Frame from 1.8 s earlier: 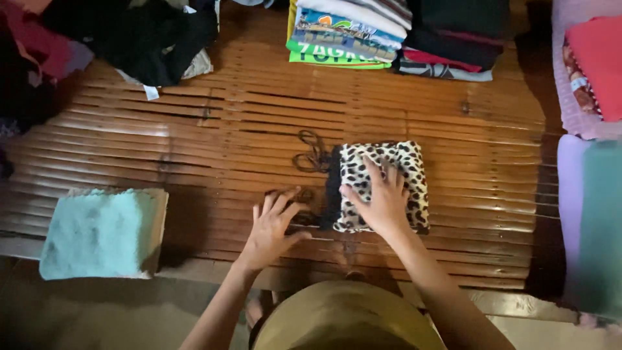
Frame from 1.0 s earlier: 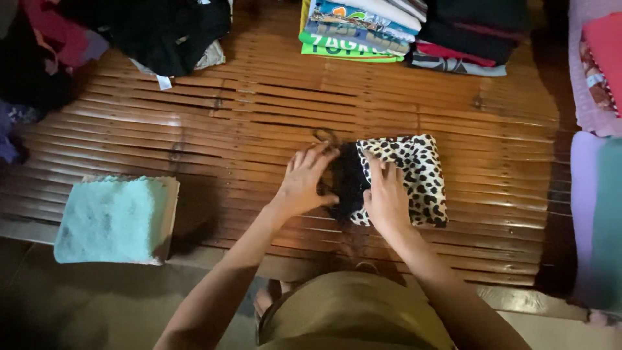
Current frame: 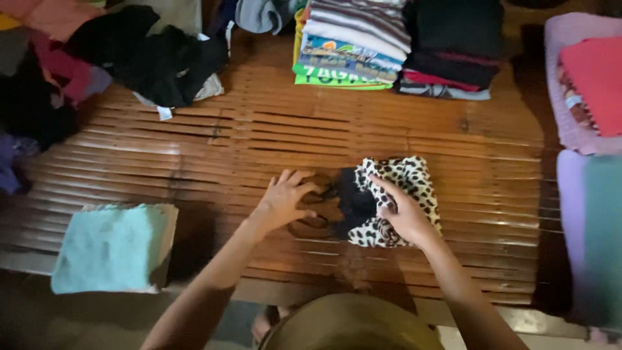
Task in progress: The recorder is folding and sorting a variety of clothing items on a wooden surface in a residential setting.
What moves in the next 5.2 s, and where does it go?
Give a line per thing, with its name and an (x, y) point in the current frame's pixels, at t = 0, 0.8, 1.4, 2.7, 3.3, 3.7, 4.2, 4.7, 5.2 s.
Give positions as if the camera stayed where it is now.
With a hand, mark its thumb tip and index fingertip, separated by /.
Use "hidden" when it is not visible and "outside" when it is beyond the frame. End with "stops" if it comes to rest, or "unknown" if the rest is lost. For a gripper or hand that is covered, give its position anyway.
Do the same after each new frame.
leopard-print top with black straps: (387, 202) (386, 207) (395, 196) (440, 203) (413, 195) (407, 187) (410, 201) outside (453, 0)
left hand: (313, 216)/(315, 188) (328, 232)/(333, 182) (329, 199)/(330, 187) (414, 179)/(421, 168) (395, 193)/(400, 180) (368, 178)/(352, 156) (381, 229)/(371, 176) (424, 97)/(407, 49) (301, 109)/(271, 72)
right hand: (379, 210)/(371, 175) (384, 217)/(379, 178) (390, 209)/(385, 169) (482, 208)/(492, 156) (426, 196)/(421, 145) (384, 180)/(398, 147) (411, 192)/(412, 164) outside (372, 85)/(370, 52)

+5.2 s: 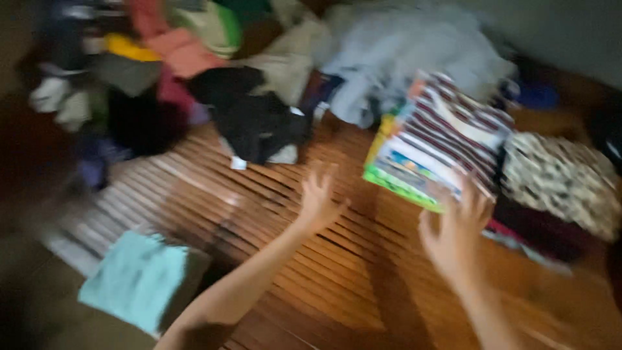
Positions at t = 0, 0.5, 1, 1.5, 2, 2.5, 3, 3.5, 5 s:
black sleeveless top: (253, 115) (226, 117) outside outside outside outside outside outside outside
left hand: (348, 202)/(333, 163) (273, 173)/(275, 168) (291, 279)/(294, 264) (337, 309)/(362, 271) outside (337, 223)/(328, 206) (344, 250)/(348, 245) (333, 270)/(348, 237) (244, 200)/(253, 212)
right hand: (425, 215)/(432, 187) (324, 248)/(322, 231) (376, 314)/(374, 295) (423, 335)/(421, 318) (391, 313)/(379, 289) (438, 299)/(420, 264) outside outside/(525, 338) outside

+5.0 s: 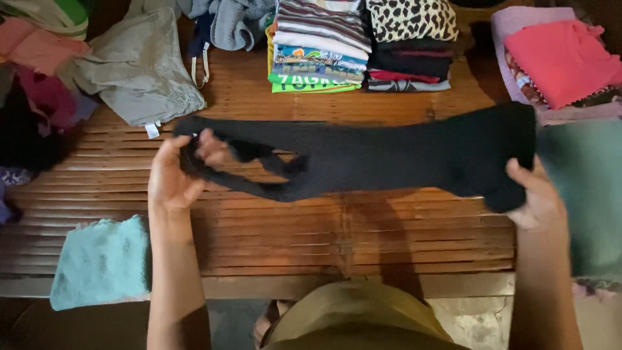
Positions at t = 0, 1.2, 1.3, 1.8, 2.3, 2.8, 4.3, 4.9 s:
black sleeveless top: (369, 157) (346, 172) (350, 174) (340, 183) (344, 183) (438, 148) (382, 108) (378, 174)
left hand: (197, 136)/(210, 142) (177, 186)/(197, 185) (203, 204)/(218, 204) (312, 219)/(298, 217) (310, 219)/(305, 207) (283, 133)/(310, 130) (283, 163)/(288, 147) (272, 200)/(250, 196)
right hand: (497, 185)/(499, 151) (471, 229)/(462, 218) (456, 241)/(452, 229) (438, 250)/(440, 236) (446, 248)/(447, 235) (541, 75)/(548, 46) (513, 130)/(514, 124) (395, 211)/(395, 196)

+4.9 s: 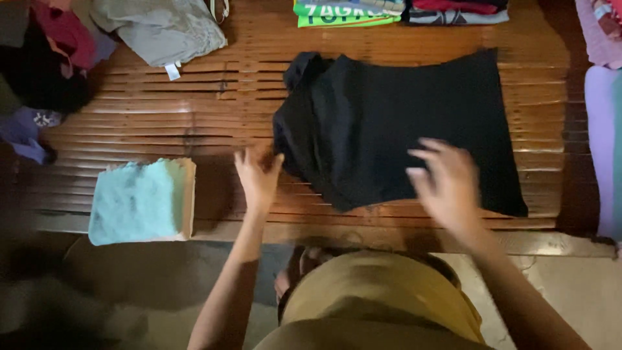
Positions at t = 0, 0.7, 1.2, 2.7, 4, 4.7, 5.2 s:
black sleeveless top: (398, 131) (380, 160) (367, 158) (363, 139) (364, 111) (368, 115) (353, 119)
left hand: (283, 157)/(260, 152) (238, 157)/(234, 153) (272, 128)/(248, 105) (319, 214)/(322, 201) (352, 127)/(355, 103) (256, 140)/(259, 117) (254, 83)/(240, 66)
right hand: (414, 173)/(415, 157) (310, 215)/(319, 172) (329, 144)/(336, 105) (482, 225)/(483, 213) (452, 117)/(468, 94) (455, 144)/(460, 111) (460, 78)/(456, 56)

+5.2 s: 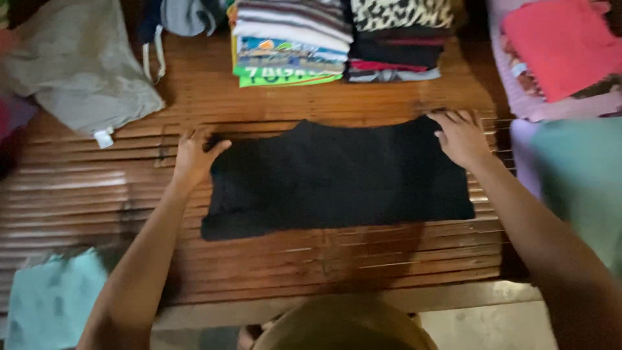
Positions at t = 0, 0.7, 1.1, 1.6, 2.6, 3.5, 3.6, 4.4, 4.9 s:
black sleeveless top: (335, 178) (352, 169) (353, 181) (349, 183) (312, 195) (280, 205) (274, 206) (317, 178) outside
left hand: (227, 146)/(211, 128) (223, 157)/(232, 149) (248, 177)/(255, 155) (330, 217)/(330, 178) (327, 200)/(326, 181) (250, 219)/(239, 188) (244, 222)/(231, 183) (299, 204)/(282, 175) (334, 177)/(319, 140)
right hand: (437, 135)/(431, 114) (468, 132)/(471, 124) (463, 152)/(492, 145) (455, 159)/(467, 149) (347, 186)/(357, 153) (287, 176)/(294, 151) (293, 176)/(298, 151) (324, 167)/(329, 144) outside

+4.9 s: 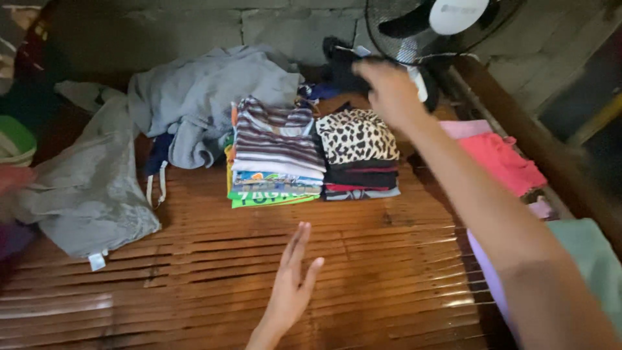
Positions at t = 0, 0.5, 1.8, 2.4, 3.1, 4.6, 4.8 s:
black sleeveless top: (364, 70) (359, 110) hidden hidden hidden (367, 90) (367, 90)
small stack of folded cloths, mint on top: outside outside outside outside outside (460, 296) (538, 254)
left hand: (319, 260)/(304, 225) (320, 243)/(305, 206) (10, 339)/outside (7, 333)/outside (6, 324)/outside (402, 307)/(402, 266) (375, 247)/(405, 278)
right hand: (369, 99)/(353, 77) (365, 148)/(346, 119) outside outside outside/(125, 349) (473, 313)/(454, 295) (572, 278)/(556, 267)

